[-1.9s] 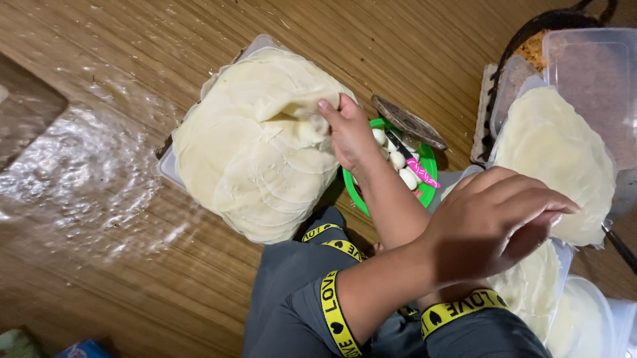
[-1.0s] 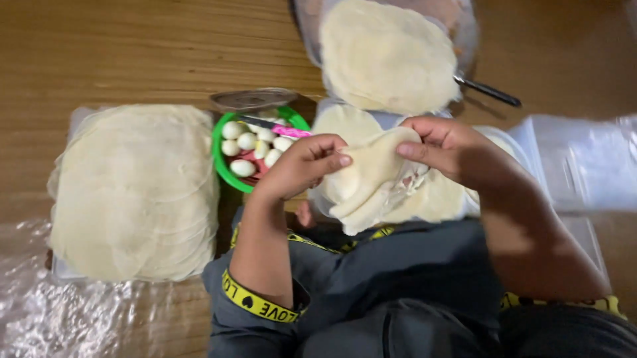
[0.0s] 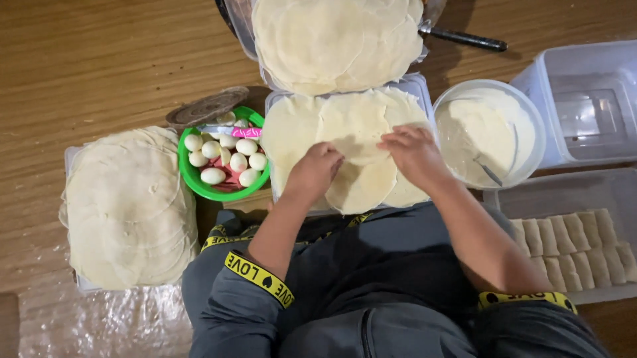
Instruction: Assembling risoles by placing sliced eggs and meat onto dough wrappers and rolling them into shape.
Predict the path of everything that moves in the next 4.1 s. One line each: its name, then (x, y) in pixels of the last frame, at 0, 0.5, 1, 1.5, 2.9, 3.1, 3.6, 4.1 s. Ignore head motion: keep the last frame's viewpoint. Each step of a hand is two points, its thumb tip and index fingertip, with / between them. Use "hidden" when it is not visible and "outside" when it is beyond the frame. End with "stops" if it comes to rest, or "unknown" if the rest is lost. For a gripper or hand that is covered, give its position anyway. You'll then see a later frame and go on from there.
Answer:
thin dough wrapper: (360, 169) (360, 173) (325, 208) stops
pink-handled knife: (234, 131) (234, 131) (234, 131) (232, 143) (341, 156) (312, 163) (308, 162) (315, 156)
left hand: (339, 163)/(339, 159) (338, 181)/(338, 171) (339, 210)/(338, 194) (211, 176)/(209, 177) (291, 162)/(291, 139) (293, 164)/(292, 138) (291, 166)/(292, 140) (290, 166)/(294, 143)
right hand: (393, 149)/(383, 145) (388, 150)/(384, 145) (370, 151)/(369, 147) (240, 146)/(237, 141) (333, 151)/(321, 145) (320, 172)/(310, 144) (312, 174)/(301, 147) (316, 163)/(307, 146)

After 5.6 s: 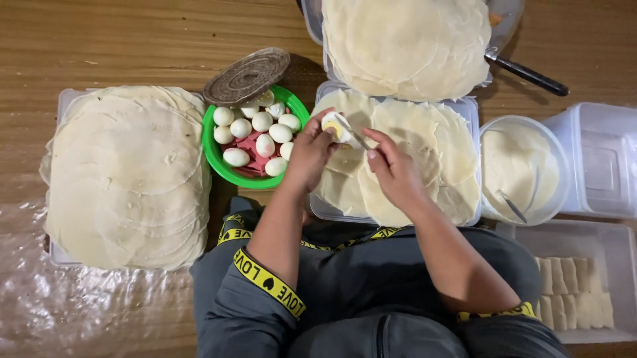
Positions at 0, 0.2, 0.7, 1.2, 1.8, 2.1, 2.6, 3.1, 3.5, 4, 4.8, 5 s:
pink-handled knife: (358, 140) (353, 142) (361, 142) (357, 187) (357, 198) (378, 171) (379, 159) (402, 180) (399, 194) (419, 183) (402, 161) (406, 152)
boiled egg half: (336, 128) (346, 129) (351, 138) (320, 159) (322, 149) (348, 137) (364, 145) (356, 154) (377, 179) (381, 161) (386, 158) (366, 149)
boiled egg slice: hidden hidden hidden (343, 181) (339, 185) hidden hidden hidden (334, 172) stops
boiled egg slice: hidden hidden hidden hidden hidden hidden hidden (393, 174) (389, 187) (395, 186) stops
left hand: (329, 133)/(330, 110) (342, 135)/(341, 113) (348, 141)/(350, 122) (331, 172)/(326, 164) (331, 156)/(325, 155) (343, 146)/(345, 123) (362, 155)/(366, 132) (368, 165)/(370, 157) (385, 189)/(379, 183) (377, 166)/(380, 148) (381, 161)/(383, 145) (377, 145)/(372, 138)
right hand: (372, 155)/(364, 132) (365, 158)/(359, 128) (374, 154)/(367, 131) (361, 195)/(359, 181) (375, 209)/(364, 200) (385, 180)/(376, 158) (388, 173)/(381, 146) (417, 190)/(406, 172) (412, 202)/(407, 193) (423, 192)/(414, 169) (409, 175)/(408, 152) (412, 164)/(413, 149)

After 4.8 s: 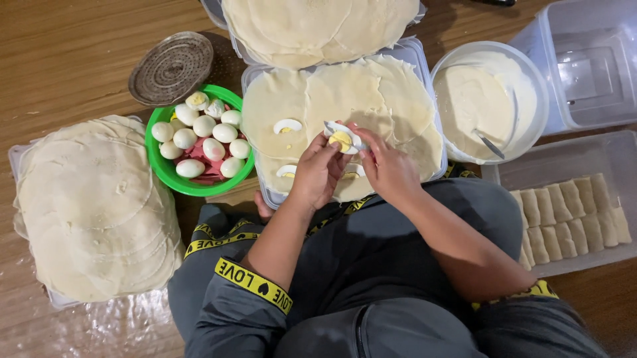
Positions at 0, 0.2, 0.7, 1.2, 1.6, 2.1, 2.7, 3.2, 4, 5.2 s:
pink-handled knife: (353, 141) (361, 128) (360, 132) (357, 121) (359, 122) (386, 104) (412, 116) (411, 119) (417, 121) (446, 107)
boiled egg half: (341, 140) (321, 134) (337, 115) (351, 106) (353, 111) (347, 116) (393, 105) (390, 110) (397, 109) (417, 142)
boiled egg slice: hidden (347, 120) (349, 121) hidden hidden hidden (334, 123) stops
boiled egg slice: hidden hidden hidden hidden hidden (366, 98) (397, 109) stops
left hand: (335, 145)/(336, 126) (329, 128)/(325, 121) (343, 124)/(335, 120) (342, 118)/(341, 93) (345, 116)/(344, 96) (331, 100)/(341, 100) (391, 115)/(382, 109) (395, 121)/(379, 112) (399, 121)/(381, 112) (398, 159)/(401, 143)
right hand: (365, 153)/(357, 130) (370, 139)/(368, 122) (377, 138)/(372, 129) (374, 137)/(361, 115) (372, 137)/(364, 111) (396, 112)/(392, 90) (427, 123)/(422, 112) (423, 125)/(422, 115) (429, 127)/(430, 116) (460, 121)/(460, 108)

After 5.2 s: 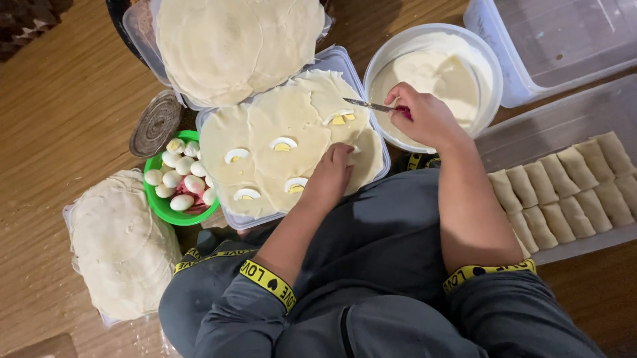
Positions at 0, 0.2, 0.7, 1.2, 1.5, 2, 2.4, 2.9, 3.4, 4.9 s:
pink-handled knife: (378, 107) (376, 108) (374, 111) (368, 107) (346, 101) (342, 105) (366, 112) (198, 139) (165, 160) (169, 160)
boiled egg half: (353, 151) (354, 150) (351, 159) (348, 168) (348, 168) (348, 168) (348, 168) hidden hidden hidden
boiled egg slice: (340, 117) (340, 117) (340, 117) (334, 121) (341, 122) (343, 113) (344, 107) (346, 99) stops
left hand: (351, 168)/(351, 150) (353, 161)/(351, 148) (356, 169)/(358, 150) (330, 121)/(329, 123) (332, 125)/(332, 123) (330, 127)/(339, 126) (329, 139)/(337, 129) (104, 218)/(84, 227) (58, 249)/(52, 256) (48, 267)/(46, 263)
right hand: (395, 118)/(394, 104) (395, 118)/(393, 105) (391, 121)/(389, 108) (383, 117)/(381, 103) (353, 118)/(354, 103) (353, 125)/(350, 108) (360, 120)/(361, 102) (207, 150)/(188, 131) (180, 163)/(162, 153) (178, 185)/(166, 168)

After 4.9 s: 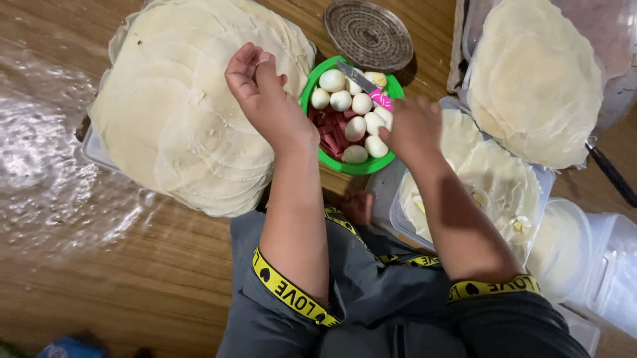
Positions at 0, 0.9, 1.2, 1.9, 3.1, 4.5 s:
bunch of pink meat strips: hidden hidden hidden hidden (435, 152) (468, 193)
left hand: (265, 63)/(253, 47) (265, 63)/(258, 48) (270, 62)/(263, 47) (271, 63)/(267, 50) (429, 119)/(439, 131) (472, 198)/(472, 184)
right hand: (380, 130)/(392, 108) (333, 147)/(320, 132) (338, 153)/(326, 144) (341, 159)/(331, 150) (444, 162)/(444, 143) (502, 218)/(507, 210)

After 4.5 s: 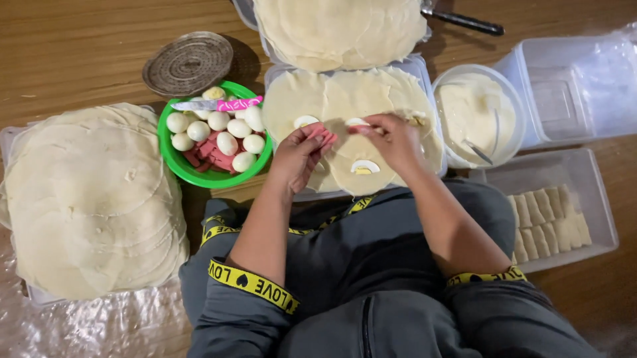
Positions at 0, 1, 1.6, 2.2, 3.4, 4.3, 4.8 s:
bunch of pink meat strips: (318, 135) (334, 142) (351, 154) (353, 153) (310, 165) (299, 166) (299, 166)
metal spoon: (479, 151) (479, 151) (479, 151) (479, 151) (479, 151) (471, 133) (467, 124)
left hand: (322, 137)/(319, 125) (339, 150)/(338, 135) (349, 156)/(348, 151) (352, 153)/(347, 154) (313, 179)/(294, 154) (296, 129)/(295, 121) (279, 118)/(271, 102)
right hand: (361, 134)/(361, 124) (379, 165)/(377, 161) (367, 169)/(370, 158) (416, 159)/(420, 149) (358, 179)/(356, 172) (390, 73)/(386, 60) (472, 132)/(477, 135)

